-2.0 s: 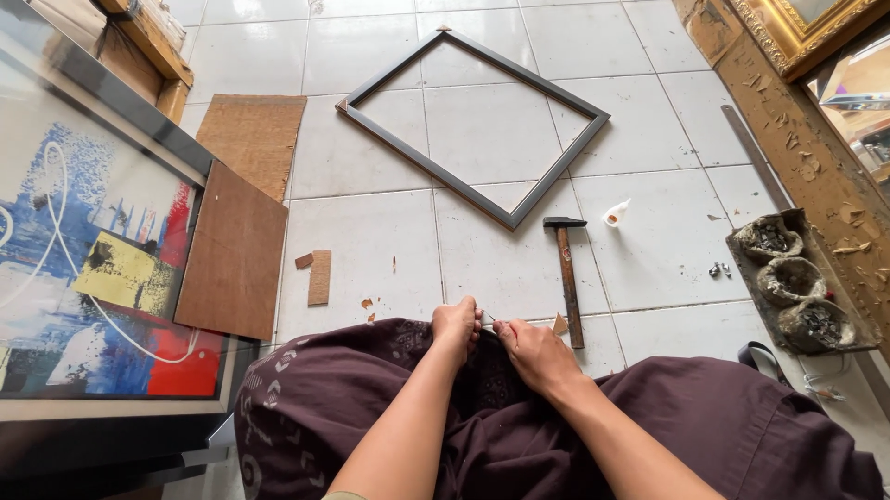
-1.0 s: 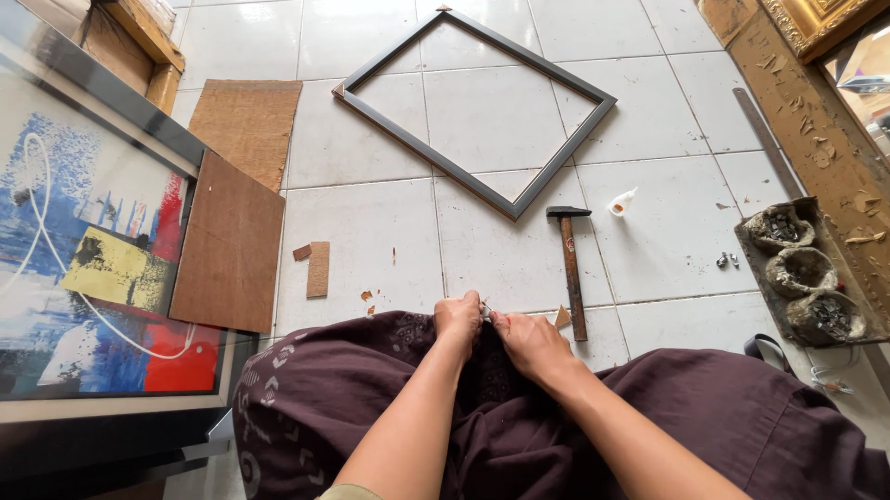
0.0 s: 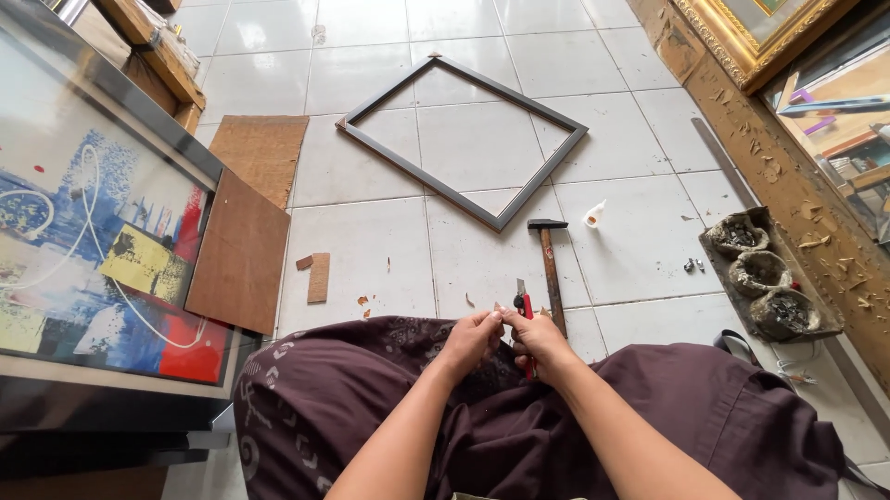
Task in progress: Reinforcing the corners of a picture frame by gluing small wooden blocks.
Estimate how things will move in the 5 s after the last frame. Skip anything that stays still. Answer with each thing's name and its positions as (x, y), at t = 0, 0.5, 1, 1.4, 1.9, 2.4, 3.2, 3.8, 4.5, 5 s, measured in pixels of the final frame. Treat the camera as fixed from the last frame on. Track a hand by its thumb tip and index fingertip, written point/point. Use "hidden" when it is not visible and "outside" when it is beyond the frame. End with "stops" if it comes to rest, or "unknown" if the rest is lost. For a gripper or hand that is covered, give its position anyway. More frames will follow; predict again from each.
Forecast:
red utility knife: (526, 325) (504, 325) (497, 326) (495, 327) (494, 326) (493, 326) (494, 329) (495, 326) (493, 321) (517, 332)
small triangular wooden block: (498, 310) (471, 317) (472, 317) (474, 314) (471, 316) (474, 314) (476, 314) (476, 314) (475, 312) (472, 299)
left hand: (497, 315)/(500, 335) (470, 312)/(473, 322) (467, 315)/(474, 323) (468, 315)/(474, 323) (466, 315)/(472, 324) (468, 316)/(473, 324) (467, 314)/(475, 324) (468, 314)/(474, 322) (469, 312)/(474, 321) (462, 301)/(472, 318)
right hand: (501, 308)/(509, 324) (492, 320)/(500, 334) (486, 324)/(507, 346) (487, 323)/(507, 345) (485, 323)/(506, 345) (486, 326)/(507, 343) (486, 324)/(506, 348) (485, 321)/(506, 348) (486, 316)/(504, 336) (514, 336)/(531, 341)

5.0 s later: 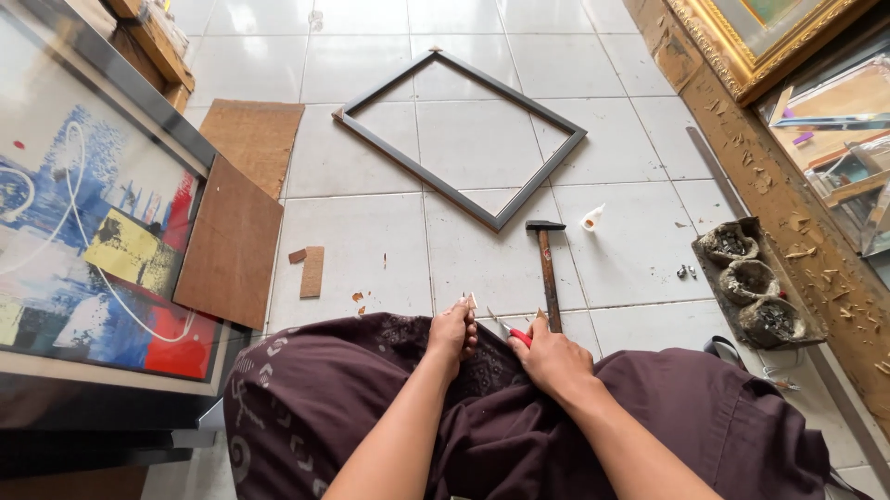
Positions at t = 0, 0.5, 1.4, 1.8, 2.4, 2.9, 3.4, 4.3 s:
red utility knife: (519, 336) (535, 365) hidden hidden hidden hidden hidden hidden
small white glue bottle: (591, 219) (591, 219) (591, 219) (591, 219) (591, 219) (591, 219) (594, 208) (513, 232)
small triangular wooden block: (471, 301) (513, 287) (493, 217) (492, 222) (493, 222) (492, 206) (488, 217) (469, 203)
left hand: (461, 303)/(471, 320) (512, 285)/(502, 321) (475, 228)/(488, 200) (476, 229)/(489, 215) (475, 231)/(489, 215) (478, 201)/(471, 210) (494, 242)/(499, 214) (464, 222)/(475, 201)
right hand: (514, 340)/(531, 345) (522, 285)/(515, 281) (501, 218)/(498, 216) (500, 217)/(497, 219) (501, 218)/(498, 217) (610, 229)/(626, 221) (576, 205)/(578, 208) (501, 229)/(509, 243)

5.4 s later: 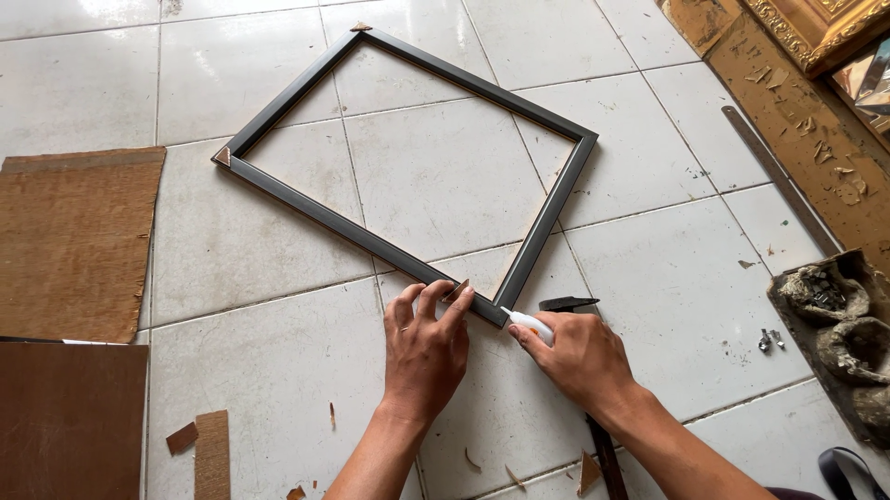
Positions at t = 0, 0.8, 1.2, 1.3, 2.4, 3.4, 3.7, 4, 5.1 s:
small white glue bottle: (531, 326) (534, 326) (526, 328) (523, 330) (517, 332) (627, 284) stops
small triangular wooden block: (459, 289) (458, 289) (459, 289) (459, 289) (458, 290) (480, 304) (492, 310) (496, 316) (498, 313)
left hand: (455, 320)/(469, 290) (454, 320)/(468, 291) (454, 320)/(468, 291) (453, 319)/(468, 290) (456, 316)/(466, 289) (470, 313)/(478, 292) (482, 321)/(490, 302) (485, 325)/(494, 307) (470, 318)/(478, 302)
right hand: (515, 327)/(529, 346) (520, 327)/(537, 352) (511, 330)/(528, 352) (509, 331)/(529, 354) (505, 332)/(525, 357) (632, 298)/(670, 285) (513, 328)/(525, 287) (501, 332)/(512, 298) (502, 325)/(516, 288)

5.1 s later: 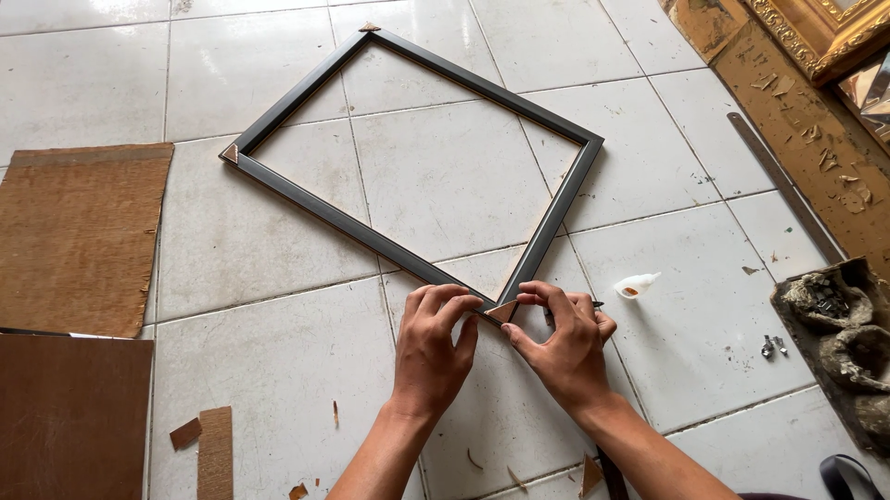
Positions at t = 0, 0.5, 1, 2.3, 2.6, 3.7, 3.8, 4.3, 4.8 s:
dark grey picture frame: (419, 172) (419, 172) (419, 172) (419, 172) (404, 178) (441, 161) (446, 171) (433, 156) (413, 166)
small triangular wooden block: (502, 312) (501, 312) (501, 313) (262, 215) stops
left hand: (473, 317)/(482, 301) (474, 323)/(481, 311) (476, 322)/(485, 308) (467, 325)/(487, 275) (481, 326)/(493, 276) (296, 231)/(323, 261) (276, 225)/(310, 264) (459, 265)/(493, 270) (422, 274)/(456, 284)
right hand: (505, 325)/(520, 288) (507, 327)/(520, 287) (506, 327)/(519, 286) (540, 334)/(513, 301) (528, 336)/(516, 318) (707, 195)/(672, 205) (706, 221)/(677, 226) (538, 281)/(532, 261) (459, 366)/(483, 308)

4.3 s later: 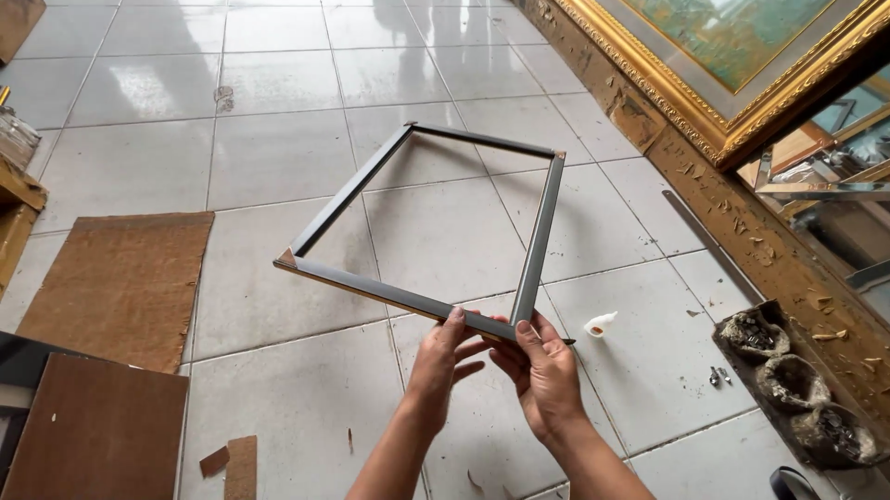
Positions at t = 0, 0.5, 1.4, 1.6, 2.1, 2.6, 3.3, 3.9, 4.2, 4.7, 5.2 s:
dark grey picture frame: (438, 224) (420, 231) (457, 270) stops
red utility knife: hidden hidden outside outside outside outside (568, 496) outside outside outside outside
left hand: (456, 311)/(483, 317) (422, 322)/(451, 332) (549, 492)/(539, 482) outside (484, 486)/(482, 474) (498, 496)/outside (503, 491)/(500, 489) (492, 485)/(485, 489) (491, 480)/(483, 484) (487, 484)/(481, 488) (505, 493)/(497, 452)
right hand: (521, 324)/(516, 309) (453, 409)/(474, 353) outside outside outside outside (546, 498)/outside outside outside outside (544, 493)/outside

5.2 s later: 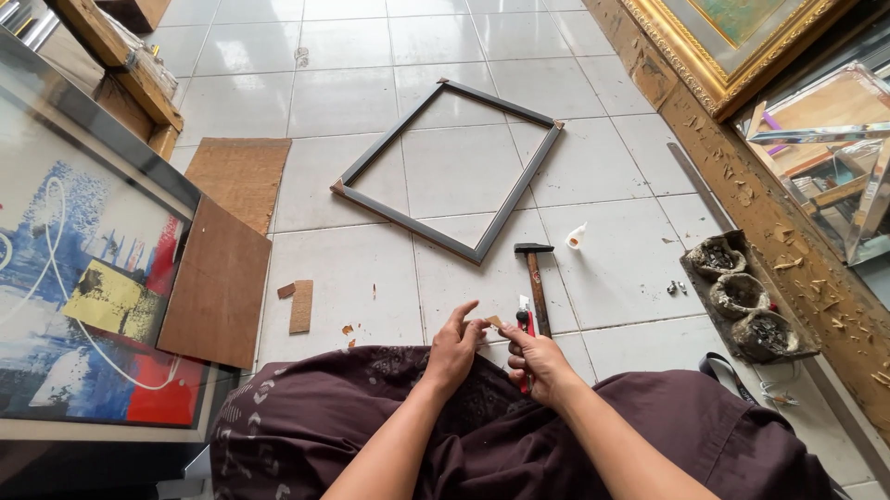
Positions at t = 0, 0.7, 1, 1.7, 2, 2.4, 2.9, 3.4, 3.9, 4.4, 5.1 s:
red utility knife: (526, 337) (497, 356) (495, 356) (493, 355) (493, 355) (490, 353) (486, 353) (481, 346) stops
small triangular wooden block: (491, 322) (466, 342) (457, 336) stops
left hand: (475, 321)/(476, 303) (456, 334)/(464, 340) stops
right hand: (501, 322)/(501, 336) (483, 351)/(497, 374) (482, 350)/(499, 375) (480, 351)/(499, 374) (478, 350)/(496, 376) (475, 348)/(491, 374) stops

